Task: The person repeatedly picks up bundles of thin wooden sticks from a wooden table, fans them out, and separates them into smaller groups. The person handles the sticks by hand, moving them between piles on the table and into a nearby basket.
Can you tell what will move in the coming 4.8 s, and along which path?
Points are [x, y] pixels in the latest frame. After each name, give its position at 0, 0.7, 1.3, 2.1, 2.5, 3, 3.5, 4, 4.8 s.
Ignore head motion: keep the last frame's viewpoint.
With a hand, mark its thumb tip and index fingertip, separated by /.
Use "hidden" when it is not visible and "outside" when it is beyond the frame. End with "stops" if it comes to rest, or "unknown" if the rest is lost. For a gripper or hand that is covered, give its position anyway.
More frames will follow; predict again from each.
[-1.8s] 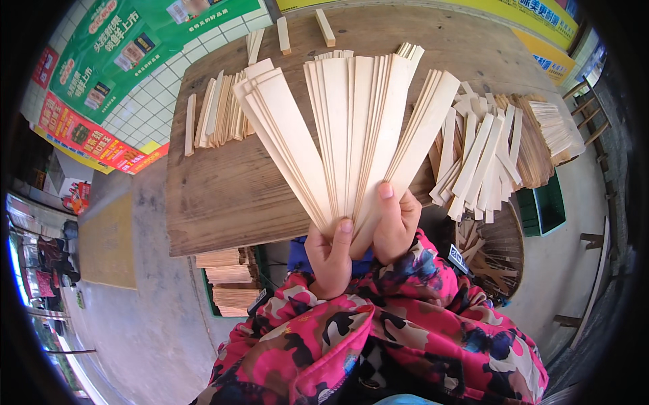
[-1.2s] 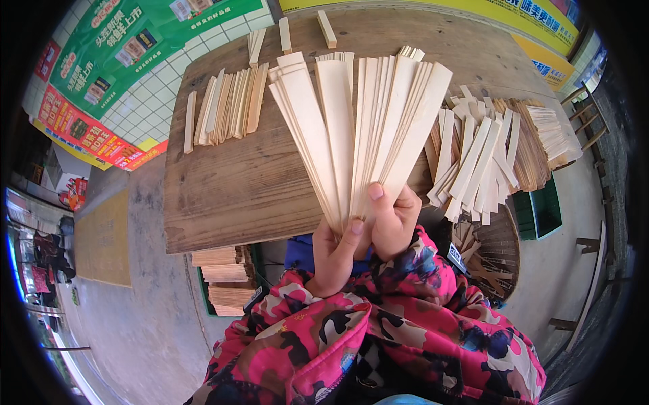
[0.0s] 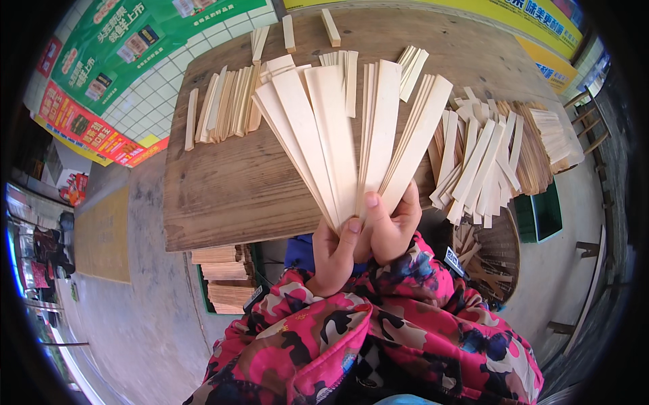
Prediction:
bundle of thin wooden sticks: [345, 147] [355, 145] [343, 190] [323, 210] [326, 211] [327, 213] [325, 212] [325, 213] [314, 207]
thick bundle of thin wooden sticks: [244, 100] [244, 100] [244, 100] [244, 100] [252, 89] [247, 87] [250, 88] [250, 89] [239, 91]
left hand: [352, 223]/[351, 202] [359, 222]/[364, 198] [312, 222]/[303, 205] [276, 168]/[266, 150] [264, 119]/[251, 111] [253, 114]/[246, 110] [254, 116]/[238, 113] [252, 117]/[233, 116] [245, 100]/[243, 112]
right hand: [368, 192]/[382, 175] [370, 190]/[368, 170] [338, 214]/[337, 226] [340, 210]/[333, 199] [339, 216]/[332, 198] [338, 219]/[332, 200] [344, 219]/[332, 200] [344, 219]/[330, 200] [331, 205]/[323, 196]

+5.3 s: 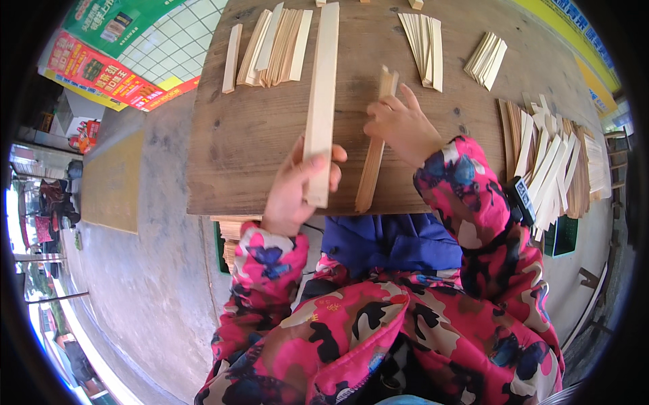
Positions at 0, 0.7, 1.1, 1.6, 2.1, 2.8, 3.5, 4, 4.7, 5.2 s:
thick bundle of thin wooden sticks: [321, 106] [448, 203] [449, 208] [433, 196] [435, 211] [438, 215] [436, 225] [436, 228] stops
small bunch of thin wooden sticks: hidden hidden hidden hidden hidden [449, 208] [450, 222] stops
left hand: [321, 155]/[328, 137] [430, 246]/[420, 217] [434, 259]/[431, 243] [431, 261]/[429, 249] [431, 271]/[428, 256] [426, 273]/[424, 257] [424, 273]/[422, 257] [426, 276]/[424, 260] stops
right hand: [387, 133]/[375, 131] [443, 238]/[430, 230] [451, 246]/[449, 236] [448, 246]/[441, 240] [438, 252]/[438, 246] [435, 258]/[434, 245] [449, 256]/[438, 248] [446, 256]/[435, 248] [446, 257]/[437, 249] [438, 261]/[432, 252]

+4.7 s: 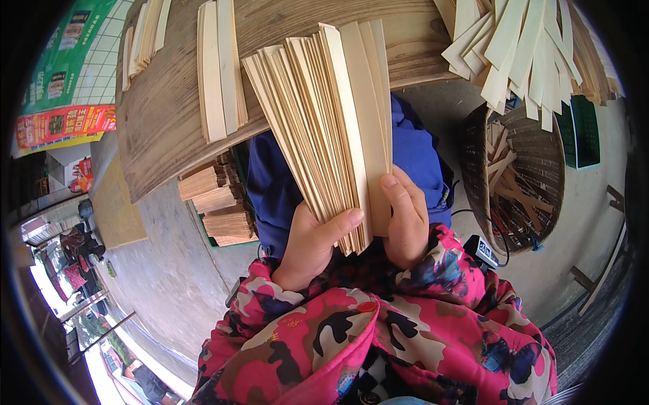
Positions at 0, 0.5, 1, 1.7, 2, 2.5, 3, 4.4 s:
small bunch of thin wooden sticks: [372, 124] [370, 117] [408, 120] [403, 129] [403, 131] [367, 129] [605, 82] [400, 111]
right hand: [378, 178]/[365, 167] [362, 186]/[357, 174] [397, 167]/[380, 157] [376, 173]/[369, 183] [380, 171]/[373, 177] [361, 187]/[366, 187] [572, 64]/[554, 50] [377, 169]/[374, 174]

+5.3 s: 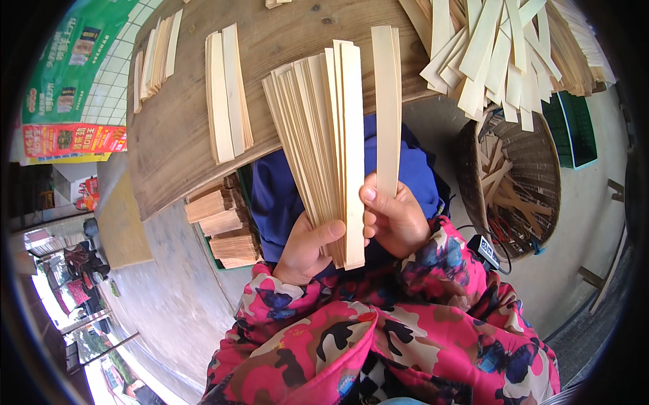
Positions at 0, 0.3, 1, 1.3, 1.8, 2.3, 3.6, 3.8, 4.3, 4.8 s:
thick bundle of thin wooden sticks: [324, 152] [314, 146] [319, 152] [320, 149] [308, 138] [311, 139] [295, 137] [291, 135] [294, 137] [313, 146]
small bunch of thin wooden sticks: [387, 119] [380, 117] [409, 120] [393, 113] [486, 58] [382, 91] [376, 98] [363, 107] [399, 103] [401, 109]
left hand: [337, 222]/[357, 198] [349, 217]/[353, 194] [336, 212]/[350, 194] [343, 216]/[352, 193] [342, 213]/[355, 188] [331, 223]/[354, 198] [342, 213]/[341, 186] [346, 214]/[344, 188] [334, 208]/[342, 181] [323, 199]/[350, 183]
right hand: [370, 188]/[364, 197] [359, 192]/[362, 187] [384, 176]/[373, 171] [368, 178]/[365, 182] [451, 105]/[443, 108] [362, 179]/[360, 190] [345, 187]/[346, 166] [344, 187]/[342, 168] [376, 162]/[368, 156] [359, 163]/[351, 178]

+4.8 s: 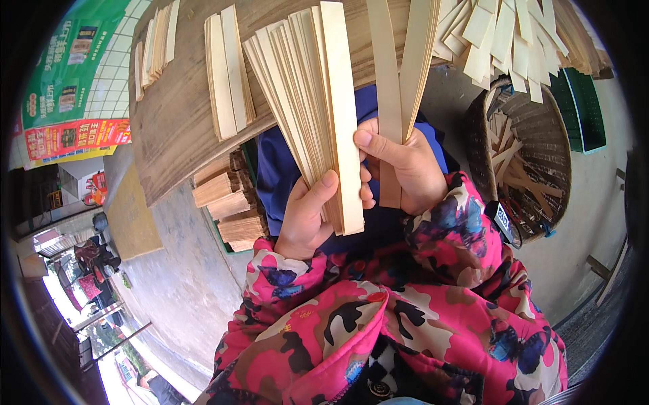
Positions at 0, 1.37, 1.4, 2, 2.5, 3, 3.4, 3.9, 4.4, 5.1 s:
thick bundle of thin wooden sticks: [316, 116] [304, 111] [304, 112] [307, 109] [311, 104] [324, 69] [358, 59] [357, 62] [350, 68] [325, 70]
small bunch of thin wooden sticks: [406, 76] [379, 81] [379, 82] [395, 67] [396, 53] [487, 9] [457, 9] [472, 2] [440, 11] [419, 34]
left hand: [328, 171]/[356, 154] [337, 176]/[343, 154] [337, 177]/[345, 155] [346, 180]/[353, 160] [345, 183]/[354, 158] [380, 164]/[390, 136] [403, 161]/[403, 132] [398, 166]/[408, 142] [379, 165]/[405, 148] [367, 156]/[370, 129]
right hand: [363, 131]/[357, 148] [359, 157]/[350, 135] [359, 158]/[349, 137] [365, 138]/[367, 145] [371, 128]/[379, 144] [468, 47]/[453, 59] [439, 82]/[435, 89] [446, 71]/[437, 71] [413, 91]/[400, 102] [397, 122]/[388, 103]

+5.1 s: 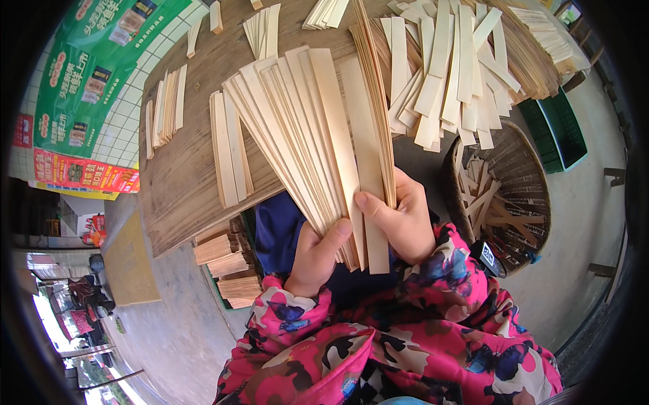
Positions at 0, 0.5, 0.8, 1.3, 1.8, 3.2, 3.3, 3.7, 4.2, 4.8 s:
thick bundle of thin wooden sticks: [306, 152] [309, 149] [301, 151] [313, 157] [312, 166] [297, 158] [298, 158] [304, 162] [314, 164] [303, 158]
small bunch of thin wooden sticks: [375, 116] [418, 106] [510, 28] [394, 104] [389, 125] [392, 123] [421, 119] [504, 46] [404, 111] [402, 114]
left hand: [341, 220]/[346, 198] [343, 220]/[359, 204] [341, 217]/[357, 201] [334, 219]/[361, 201] [333, 212]/[357, 195] [346, 216]/[355, 203] [335, 212]/[352, 200] [333, 214]/[354, 189] [329, 218]/[364, 212] [340, 220]/[348, 196]
right hand: [361, 192]/[354, 177] [378, 179]/[371, 187] [471, 37]/[470, 47] [366, 170]/[358, 189] [358, 174]/[356, 187] [372, 184]/[367, 188] [382, 184]/[375, 185] [467, 53]/[468, 58] [367, 175]/[358, 189] [365, 188]/[358, 170]

